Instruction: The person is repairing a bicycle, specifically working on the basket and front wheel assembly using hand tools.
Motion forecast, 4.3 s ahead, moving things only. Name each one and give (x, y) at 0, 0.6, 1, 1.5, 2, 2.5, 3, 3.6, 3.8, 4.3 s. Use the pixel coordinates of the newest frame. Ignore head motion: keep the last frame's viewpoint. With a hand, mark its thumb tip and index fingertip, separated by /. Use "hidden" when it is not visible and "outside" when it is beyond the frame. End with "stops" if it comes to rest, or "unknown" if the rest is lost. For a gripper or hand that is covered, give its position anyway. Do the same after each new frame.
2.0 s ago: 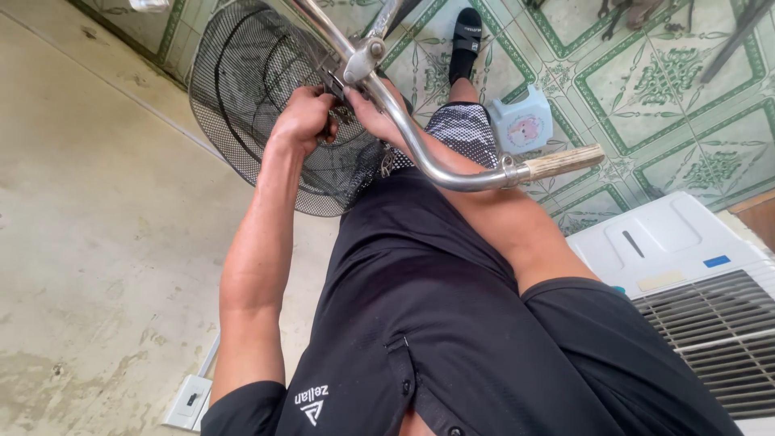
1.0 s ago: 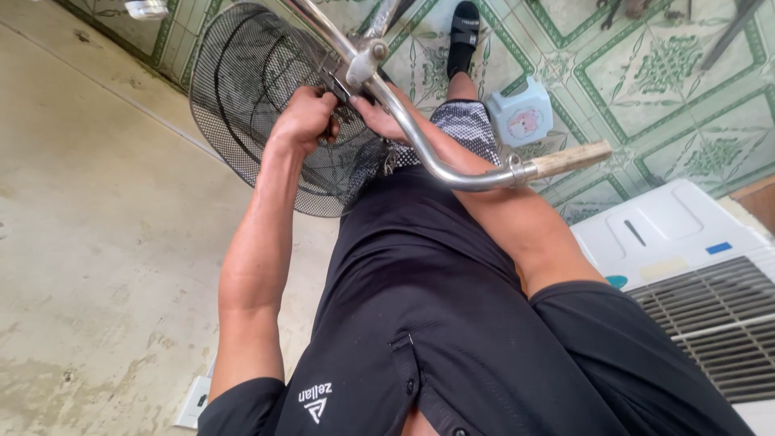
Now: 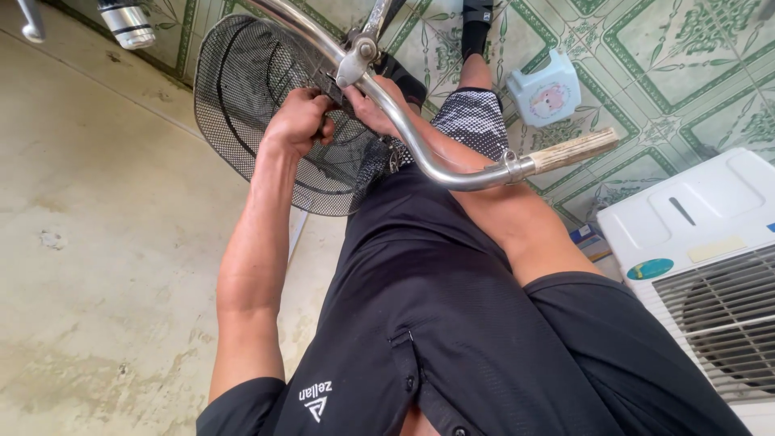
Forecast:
small metal wrench: (325, 87) (327, 84) (327, 85) (326, 88) (327, 89) (328, 89) (326, 92) (318, 96) (311, 98) (307, 95)
left hand: (329, 96)/(339, 103) (329, 94)/(341, 104) (330, 94)/(340, 106) (327, 96)/(337, 108) (328, 97)/(339, 109) (329, 96)/(340, 109) (327, 100)/(340, 112) (320, 104)/(336, 115) (315, 107)/(324, 113) (313, 104)/(326, 110)
right hand: (345, 89)/(347, 89) (344, 81)/(344, 92) (334, 70)/(343, 80) (338, 81)/(336, 75) (353, 87)/(356, 88) (343, 80)/(343, 78) (348, 87)/(349, 81) (347, 97)/(349, 94) (346, 103)/(349, 102) (352, 78)/(347, 70)

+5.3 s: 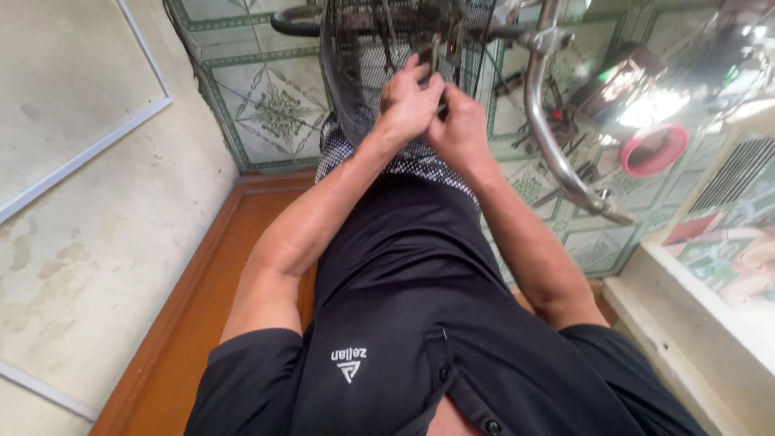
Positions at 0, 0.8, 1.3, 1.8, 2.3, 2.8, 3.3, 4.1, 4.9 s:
small metal wrench: (435, 58) hidden hidden (423, 43) (427, 43) (423, 43) (425, 44) hidden hidden
silver open-end wrench: (443, 109) (436, 69) hidden hidden hidden hidden hidden hidden hidden
left hand: (438, 81)/(431, 74) outside (424, 46)/(424, 11) (426, 50)/(424, 20) (424, 55)/(424, 22) (427, 53)/(430, 26) (428, 58)/(431, 24) (409, 59)/(399, 26) (419, 41)/(407, 44)
right hand: (427, 116)/(431, 95) (421, 72)/(422, 77) (415, 67)/(417, 78) (410, 72)/(413, 74) (411, 64)/(411, 63) (408, 62)/(413, 61) (409, 71)/(416, 69) (392, 84)/(397, 86) (397, 60)/(396, 69)

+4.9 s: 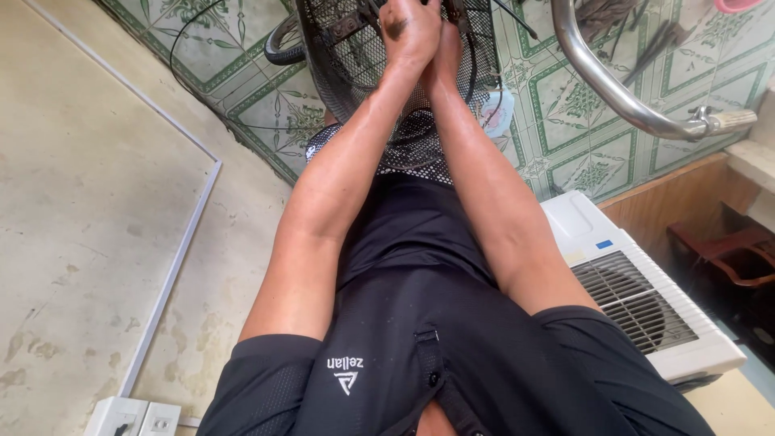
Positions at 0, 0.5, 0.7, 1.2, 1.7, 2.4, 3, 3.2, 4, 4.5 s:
left hand: outside/(424, 4) outside/(429, 16) outside/(430, 10) (429, 2)/outside (430, 2)/outside (434, 2)/outside outside outside outside outside
right hand: (417, 24)/(417, 34) (426, 43)/(434, 50) (430, 41)/(439, 44) (421, 52)/(430, 43) (422, 42)/(429, 40) (430, 28)/(415, 26) (427, 34)/(417, 32) (424, 32)/(413, 33) (422, 26)/(413, 24) (418, 27)/(415, 29)

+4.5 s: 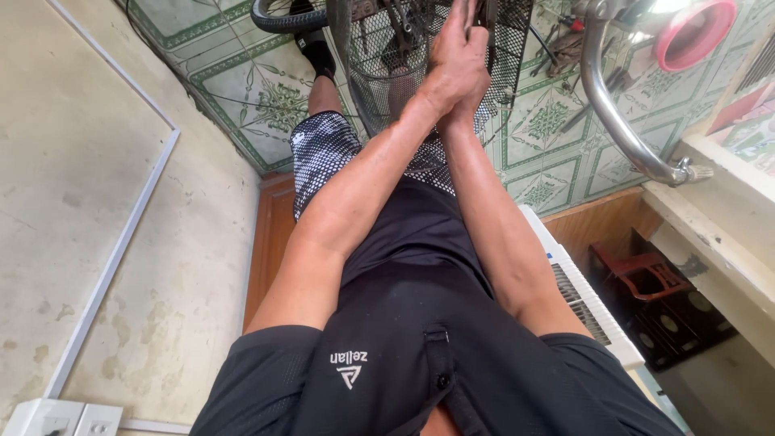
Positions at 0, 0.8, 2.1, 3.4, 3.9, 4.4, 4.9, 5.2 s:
small metal wrench: (470, 17) (452, 22) hidden hidden hidden hidden hidden hidden
left hand: (478, 26)/outside (462, 28)/outside (336, 31)/(326, 10) outside (463, 35)/(463, 34) (437, 27)/(437, 26) (437, 47)/(432, 40) (449, 49)/(443, 38)
right hand: (457, 53)/(452, 53) (454, 54)/(451, 46) (464, 49)/(449, 61) (483, 39)/(474, 72) (458, 54)/(449, 42) (506, 119)/(492, 117) (469, 14)/(451, 22) (463, 17)/(449, 19)

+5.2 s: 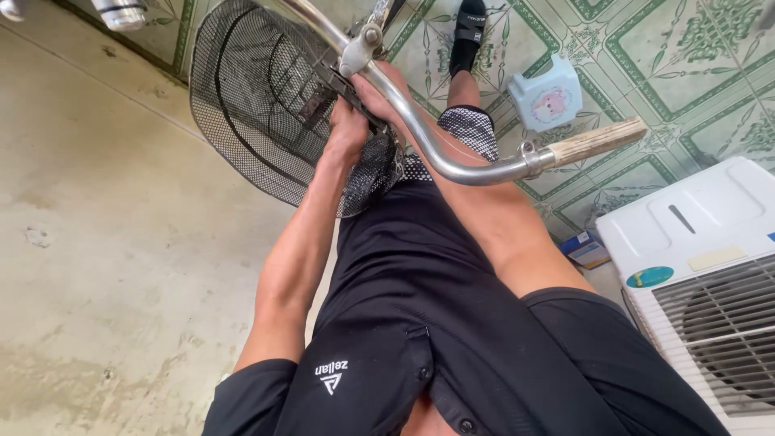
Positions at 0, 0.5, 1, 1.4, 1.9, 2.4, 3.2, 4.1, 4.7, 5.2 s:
small metal wrench: hidden hidden hidden (356, 90) (367, 83) (389, 68) (406, 60) (370, 70) stops
silver open-end wrench: hidden hidden hidden (369, 82) (424, 64) (435, 59) (432, 59) (427, 71) (425, 84) (426, 100)
left hand: (363, 96)/(363, 86) (368, 100)/(369, 97) (367, 104)/(373, 99) (368, 93)/(380, 96) (378, 93)/(385, 87) (394, 84)/(396, 81) (411, 74)/(408, 66) (377, 89)/(383, 90) (373, 91)/(383, 90) (383, 84)/(398, 103)
right hand: (348, 70)/(350, 74) (350, 74)/(353, 78) (361, 72)/(360, 81) (366, 68)/(368, 68) (418, 80)/(424, 65) (421, 71)/(419, 59) (409, 77)/(410, 79) (409, 78)/(417, 70) (435, 100)/(438, 96) (438, 117)/(440, 112)

